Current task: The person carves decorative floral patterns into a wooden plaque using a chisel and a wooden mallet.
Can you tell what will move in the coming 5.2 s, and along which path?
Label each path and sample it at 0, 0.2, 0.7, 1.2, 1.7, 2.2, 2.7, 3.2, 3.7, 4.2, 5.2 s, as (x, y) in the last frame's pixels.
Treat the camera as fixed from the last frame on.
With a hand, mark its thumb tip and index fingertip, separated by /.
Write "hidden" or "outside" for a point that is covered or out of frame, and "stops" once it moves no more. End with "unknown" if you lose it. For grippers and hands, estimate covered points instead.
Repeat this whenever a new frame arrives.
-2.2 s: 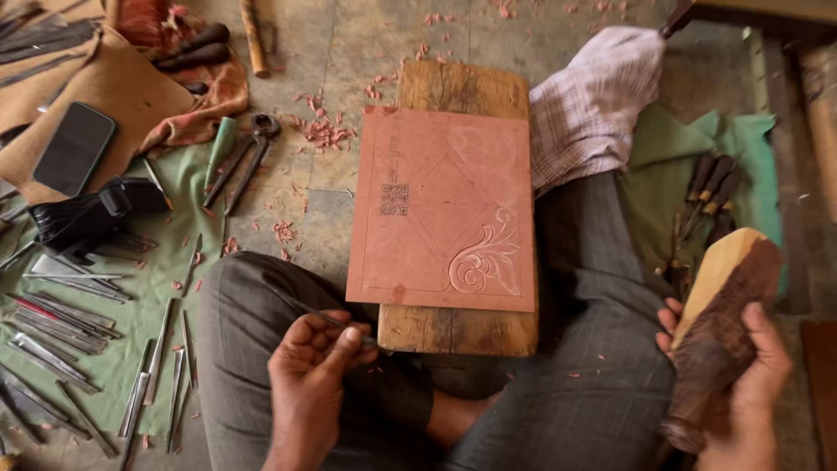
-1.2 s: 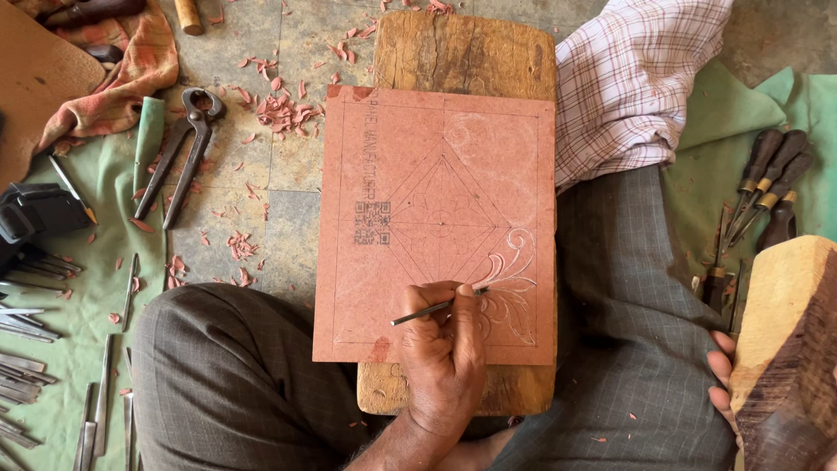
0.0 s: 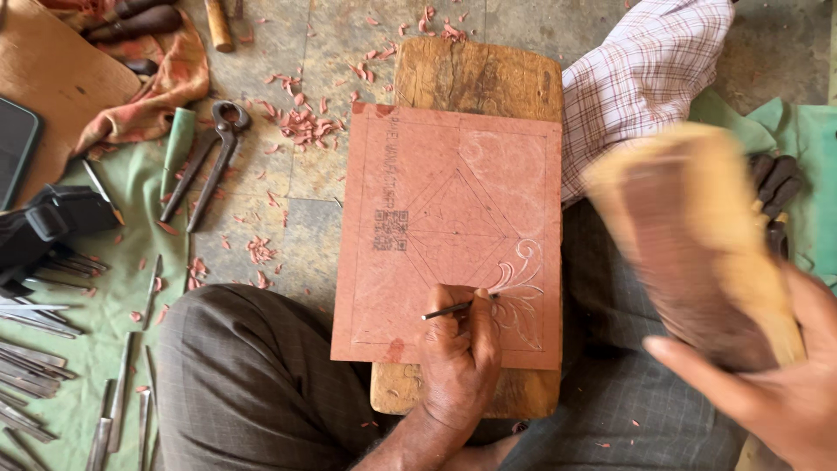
thin metal chisel: (459, 306) hidden hidden hidden hidden hidden hidden hidden hidden hidden (508, 280)
two-tone wooden mallet: (700, 262) (511, 252) (484, 255) (482, 249) (461, 249) (469, 245) (491, 231) (504, 233) (500, 230) (515, 208) (541, 211)
left hand: (484, 297)/(482, 305) (485, 311)/(487, 301) (484, 313)/(478, 285) (485, 310)/(486, 291) (483, 310)/(484, 289) (492, 299)/(494, 290) (491, 293)/(494, 288) (492, 291)/(495, 279) (495, 292)/(504, 284) (503, 286)/(503, 300) (515, 283)/(514, 289)
right hand: (665, 344)/(710, 264) (574, 301)/(554, 202) (509, 244)/(443, 238) (501, 244)/(437, 230) (518, 232)/(455, 205) (564, 236)/(488, 210) (554, 233)/(505, 200) (574, 231)/(505, 202) (602, 236)/(536, 184) (597, 253)/(542, 174) (633, 241)/(553, 179)

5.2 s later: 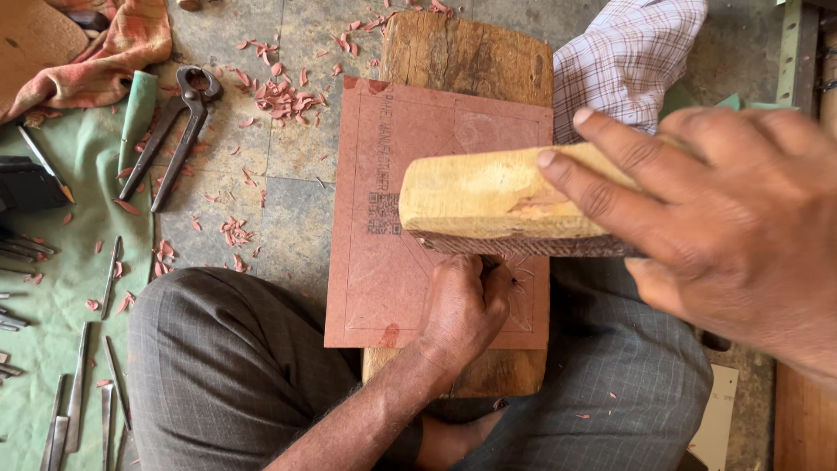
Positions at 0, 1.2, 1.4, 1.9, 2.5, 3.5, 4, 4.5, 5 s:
thin metal chisel: (494, 266) (495, 251) (501, 258) (501, 251) (504, 252) (471, 199) (515, 236) (514, 248) (514, 251)
two-tone wooden mallet: (543, 199) (561, 169) (568, 185) (579, 155) (581, 174) (711, 179) (734, 375) (726, 382) (676, 346)
left hand: (502, 269)/(499, 274) (502, 268)/(493, 277) (505, 265)/(495, 269) (507, 263)/(498, 261) (510, 266)/(500, 260) (501, 213)/(490, 211) (518, 263)/(517, 231) (514, 274)/(511, 251) (515, 277)/(511, 256)
right hand: (626, 232)/(564, 167) (633, 232)/(593, 128) (648, 247)/(593, 141) (628, 224)/(615, 115) (639, 224)/(606, 132) (683, 272)/(756, 152) (750, 405)/(718, 370) (739, 409)/(708, 371) (645, 398)/(669, 347)

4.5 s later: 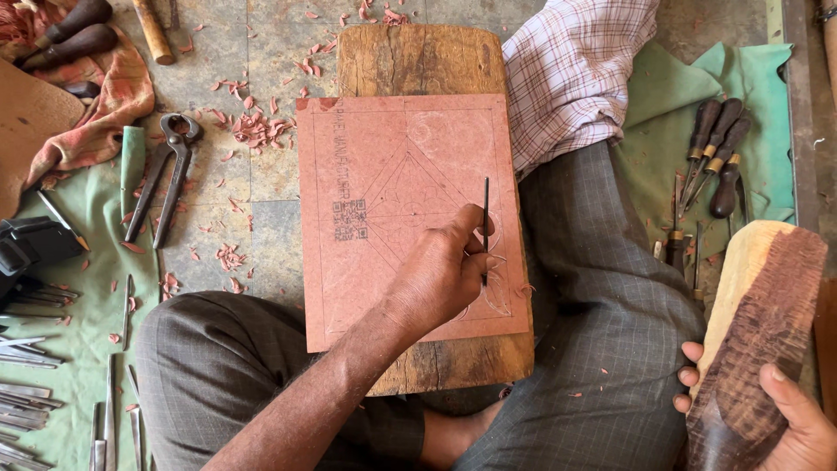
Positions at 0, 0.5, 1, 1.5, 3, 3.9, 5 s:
thin metal chisel: (485, 232) (485, 234) (491, 236) (497, 241) (533, 258) (542, 284) (552, 318)
two-tone wooden mallet: (755, 340) (679, 307) (591, 189) (606, 200) (690, 271) (662, 319) (683, 391)
left hand: (489, 257)/(483, 235) (490, 260)/(483, 240) (491, 264)/(485, 253) (490, 267)/(489, 256) (508, 281)/(513, 275) (514, 291)/(519, 295) (523, 319)/(526, 320)
right hand: (767, 367)/(738, 332) (648, 365)/(677, 310) (609, 282)/(621, 148) (628, 287)/(642, 158) (648, 347)/(723, 261) (606, 388)/(682, 317) (569, 434)/(689, 379)

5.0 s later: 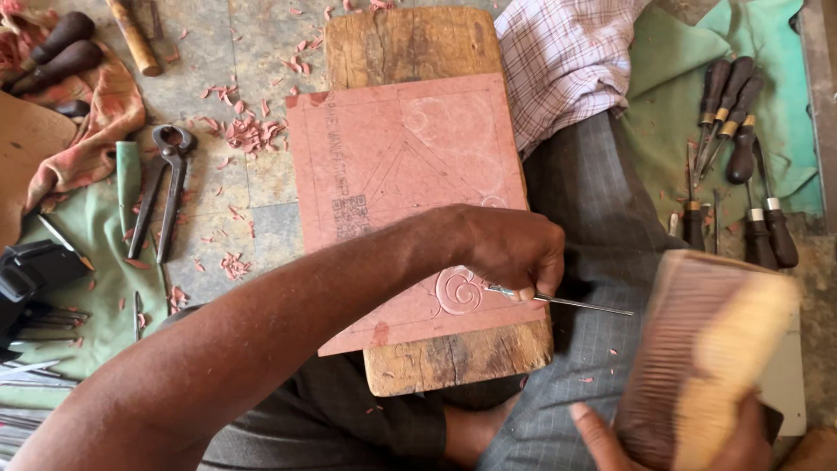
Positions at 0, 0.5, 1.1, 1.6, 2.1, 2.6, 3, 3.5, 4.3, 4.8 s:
thin metal chisel: (560, 301) (555, 316) (548, 322) (551, 350) (553, 380) (557, 414) (482, 209) (553, 220) stops
two-tone wooden mallet: (704, 366) (694, 381) (688, 386) (692, 385) (750, 383) (739, 366) (732, 363) (740, 364) (788, 184) (713, 216)
left hand: (530, 304)/(533, 305) (523, 314)/(517, 307) (515, 317)/(519, 323) (514, 301)/(500, 278) (490, 405)/(487, 375) (520, 430)/(515, 421) (492, 247)/(486, 233) (537, 250)/(536, 238) (537, 249)/(525, 243) (535, 252)/(531, 249)
right hand: (586, 418)/(710, 354) (571, 424)/(710, 371) (570, 419)/(704, 369) (577, 418)/(697, 364) (712, 383)/(798, 349) (694, 390)/(751, 351) (687, 385)/(737, 349) (684, 396)/(744, 357) (701, 296)/(725, 249) (672, 293)/(767, 197)

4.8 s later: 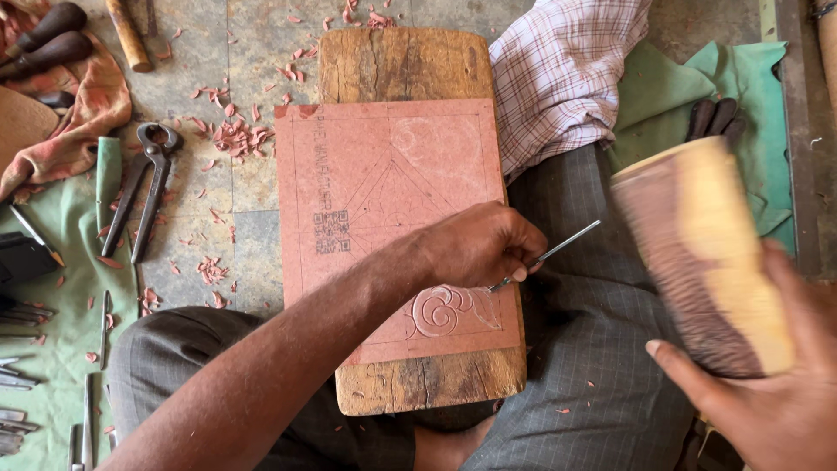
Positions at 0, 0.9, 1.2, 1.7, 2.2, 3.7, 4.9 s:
thin metal chisel: (545, 255) (557, 287) (557, 290) (553, 300) (549, 310) (537, 431) (441, 263)
two-tone wooden mallet: (704, 259) (677, 350) (673, 355) (663, 367) (666, 377) (746, 381) (729, 352)
left hand: (525, 280)/(521, 276) (529, 298)/(524, 291) (530, 300)/(522, 296) (524, 293)/(520, 300) (520, 306)/(516, 311) (508, 433)/(501, 433) (464, 270)/(457, 269)
right hand: (659, 334)/(757, 245) (615, 407)/(708, 333) (605, 412)/(693, 342) (587, 416)/(655, 347) (578, 421)/(642, 359) (745, 409)/(718, 368) (693, 384)/(734, 345)

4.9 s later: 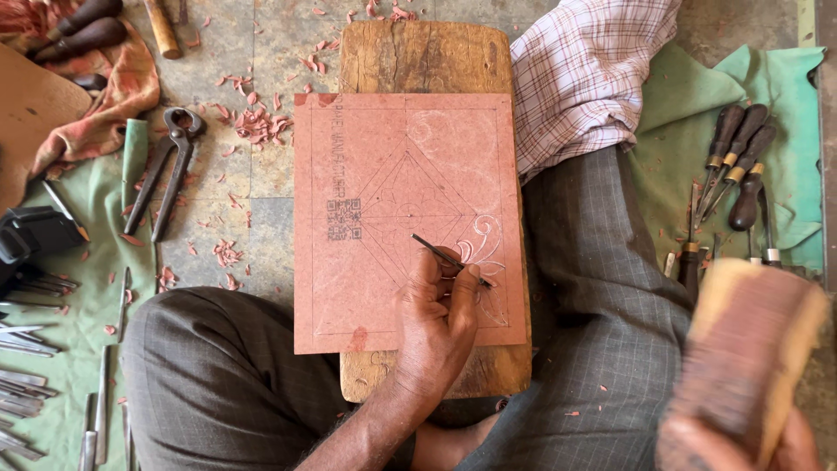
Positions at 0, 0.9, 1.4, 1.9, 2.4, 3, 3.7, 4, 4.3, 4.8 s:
thin metal chisel: (451, 260) (476, 265) (479, 260) (479, 247) (488, 241) (499, 244) (510, 249) (513, 249) (518, 242) (520, 245)
two-tone wooden mallet: (743, 366) (492, 188) (508, 181) (516, 147) (544, 134) (588, 127) (611, 171) (612, 176) (638, 161) (639, 184)
left hand: (474, 268)/(467, 267) (483, 268)/(477, 266) (483, 266)/(481, 268) (490, 262)/(483, 269) (496, 263)/(489, 265) (503, 266)/(498, 262) (513, 267)/(511, 259) stops
right hand: (703, 397)/(748, 360) (584, 225)/(505, 146) (585, 232)/(526, 128) (590, 228)/(541, 107) (621, 217)/(578, 107) (631, 218)/(615, 107) (657, 240)/(634, 121) (652, 239)/(641, 117) (670, 245)/(658, 126) (672, 255)/(659, 132)

